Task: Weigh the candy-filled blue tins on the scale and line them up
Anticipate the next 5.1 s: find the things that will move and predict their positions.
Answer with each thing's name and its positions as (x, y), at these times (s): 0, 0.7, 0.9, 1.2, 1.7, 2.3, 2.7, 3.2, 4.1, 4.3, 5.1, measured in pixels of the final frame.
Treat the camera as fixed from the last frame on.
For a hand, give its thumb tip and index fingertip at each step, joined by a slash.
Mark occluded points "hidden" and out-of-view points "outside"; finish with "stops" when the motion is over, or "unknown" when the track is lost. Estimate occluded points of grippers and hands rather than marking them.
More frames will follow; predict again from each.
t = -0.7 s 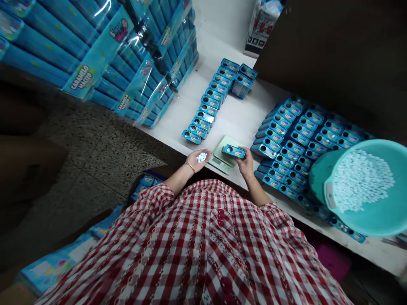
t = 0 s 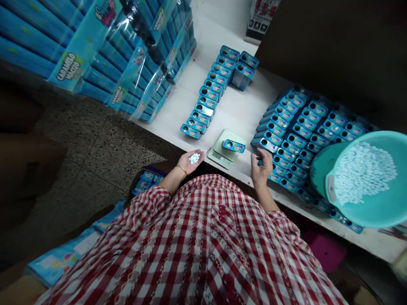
blue candy tin: (233, 146) (233, 146) (233, 146) (233, 146) (233, 146) (233, 146) (233, 146) (237, 94) (238, 81) stops
blue candy tin: (268, 145) (268, 145) (268, 145) (268, 145) (268, 145) (268, 145) (268, 145) (268, 145) (249, 144) (229, 147) (232, 148)
handful of white candies: (194, 158) (210, 163) (213, 164) (212, 158) (203, 171) (207, 169) (207, 162) (188, 160) (196, 161) (198, 162) (196, 172)
left hand: (196, 152)/(199, 149) (214, 158)/(220, 153) (216, 159)/(221, 155) (214, 154)/(221, 150) (207, 167)/(214, 161) (210, 164)/(217, 159) (209, 157)/(217, 153) (190, 154)/(195, 149) (199, 156)/(205, 152) (199, 157)/(205, 154) (200, 164)/(203, 165)
right hand: (253, 156)/(256, 149) (217, 164)/(213, 160) (221, 163)/(218, 161) (230, 149)/(227, 147) (211, 174)/(206, 169) (215, 171)/(211, 171) (233, 147)/(231, 143) (239, 104)/(241, 95) (252, 150)/(249, 149) (232, 153)/(229, 151) (201, 174)/(199, 173)

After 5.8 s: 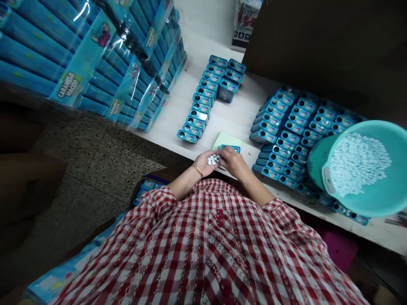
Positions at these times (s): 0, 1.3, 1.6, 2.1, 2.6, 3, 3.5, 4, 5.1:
blue candy tin: (230, 148) (230, 148) (230, 148) (230, 148) (226, 149) (223, 148) (223, 148) (225, 147) (226, 94)
handful of white candies: (213, 159) (202, 161) (200, 175) (204, 168) (198, 167) (201, 162) (200, 161) (191, 157) (203, 161)
left hand: (217, 152)/(220, 150) (205, 155)/(210, 151) (203, 164)/(210, 163) (207, 158)/(215, 158) (200, 157)/(208, 156) (203, 152)/(211, 150) (203, 150)/(211, 149) (193, 148)/(198, 147) (207, 155)/(209, 151)
right hand: (219, 158)/(215, 156) (220, 157)/(217, 152) (206, 175)/(200, 171) (222, 157)/(218, 154) (234, 148)/(232, 148) (212, 152)/(209, 153) (226, 146)/(223, 146) (230, 155)/(230, 144) (261, 139)/(261, 136)

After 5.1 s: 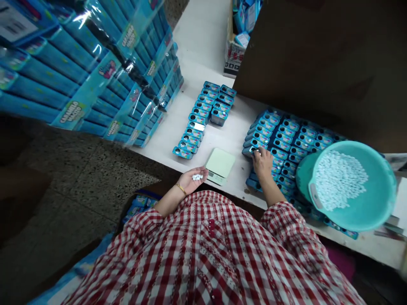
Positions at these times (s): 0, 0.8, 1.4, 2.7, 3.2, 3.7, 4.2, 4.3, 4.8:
blue candy tin: (256, 151) (216, 122) stops
blue candy tin: (259, 144) (259, 144) (259, 144) (255, 145) (223, 163) (224, 167) (225, 167) (224, 167) (221, 170)
handful of white candies: (197, 177) hidden hidden (189, 176) (193, 179) (186, 178) (186, 177) (186, 177) (204, 178)
left hand: (201, 172)/(204, 168) (190, 173)/(201, 172) (192, 178)/(201, 177) (190, 170)/(193, 169) (193, 173)/(198, 172) (186, 172)/(191, 171) (185, 172)/(191, 170) (185, 172)/(190, 170) (204, 173)/(209, 171)
right hand: (253, 155)/(253, 152) (194, 187)/(190, 182) (195, 189)/(192, 187) (249, 145)/(250, 141) (228, 166)/(225, 164) (241, 168)/(243, 162) (229, 172)/(234, 162) (229, 172)/(234, 162) (207, 183)/(205, 177)

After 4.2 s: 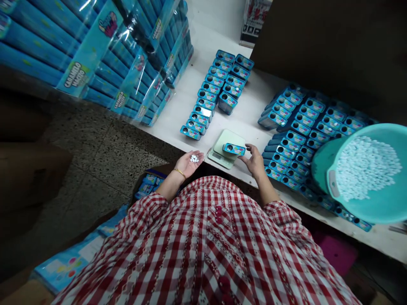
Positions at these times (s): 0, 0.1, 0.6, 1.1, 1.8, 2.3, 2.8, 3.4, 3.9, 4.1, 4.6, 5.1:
blue candy tin: (234, 149) (234, 149) (232, 148) (232, 148) (232, 149) (222, 111) stops
blue candy tin: (277, 119) (277, 119) (277, 119) (277, 119) (277, 119) (277, 119) (275, 116) (249, 151) (254, 152) stops
handful of white candies: (194, 158) (194, 158) (212, 158) (210, 156) (199, 154) (200, 157) (209, 157) (219, 158) (215, 157) (221, 167) hidden hidden
left hand: (193, 152)/(198, 150) (193, 152)/(198, 151) (213, 154)/(218, 151) (211, 152)/(216, 148) (201, 149)/(204, 146) (203, 153)/(205, 149) (217, 153)/(220, 146) (222, 152)/(224, 151) (217, 161)/(221, 154) (223, 171)/(228, 164) (240, 180)/(245, 171) (233, 165)/(236, 155)
right hand: (239, 155)/(244, 145) (238, 155)/(244, 145) (215, 163)/(213, 158) (234, 150)/(230, 146) (235, 153)/(237, 141) (226, 119)/(226, 110) (272, 121)/(270, 120) (250, 154)/(246, 151) (261, 164)/(260, 157) (226, 174)/(224, 166) (238, 180)/(234, 175) (253, 153)/(248, 149)

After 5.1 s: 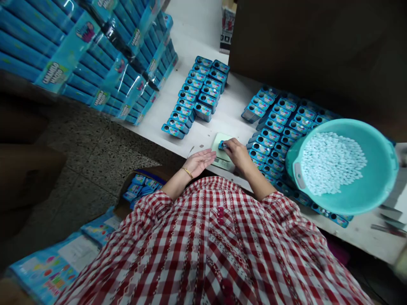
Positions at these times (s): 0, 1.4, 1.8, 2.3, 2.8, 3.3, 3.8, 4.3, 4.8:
left hand: (208, 159)/(212, 150) (200, 151)/(211, 153) (184, 151)/(193, 150) (182, 150)/(190, 150) (179, 151)/(187, 151) (180, 151)/(186, 150) (183, 149)/(190, 149) (184, 152)/(190, 151) (180, 152)/(186, 151)
right hand: (227, 148)/(223, 145) (226, 148)/(221, 146) (231, 145)/(227, 144) (242, 143)/(239, 141) (238, 150)/(238, 143) (302, 153)/(304, 151) (314, 154)/(312, 153) (232, 148)/(230, 142) (238, 150)/(238, 148)

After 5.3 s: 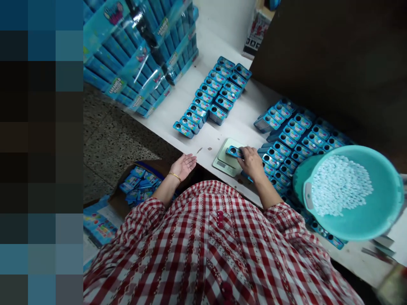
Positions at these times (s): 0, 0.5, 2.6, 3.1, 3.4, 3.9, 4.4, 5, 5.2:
blue candy tin: (234, 152) (214, 119) stops
handful of white candies: hidden hidden hidden (331, 189) (237, 173) (216, 165) (201, 174) (205, 175) (206, 173)
left hand: (185, 154)/(191, 154) (181, 154)/(187, 151) (203, 153)/(206, 154) (244, 165)/(251, 171) unknown
right hand: (237, 155)/(237, 147) (236, 132)/(234, 125) (307, 185)/(304, 181) (317, 188)/(319, 185) (238, 180)/(232, 176) (238, 154)/(232, 149) (209, 176)/(205, 172) (210, 177)/(207, 175) (213, 176)/(209, 174)

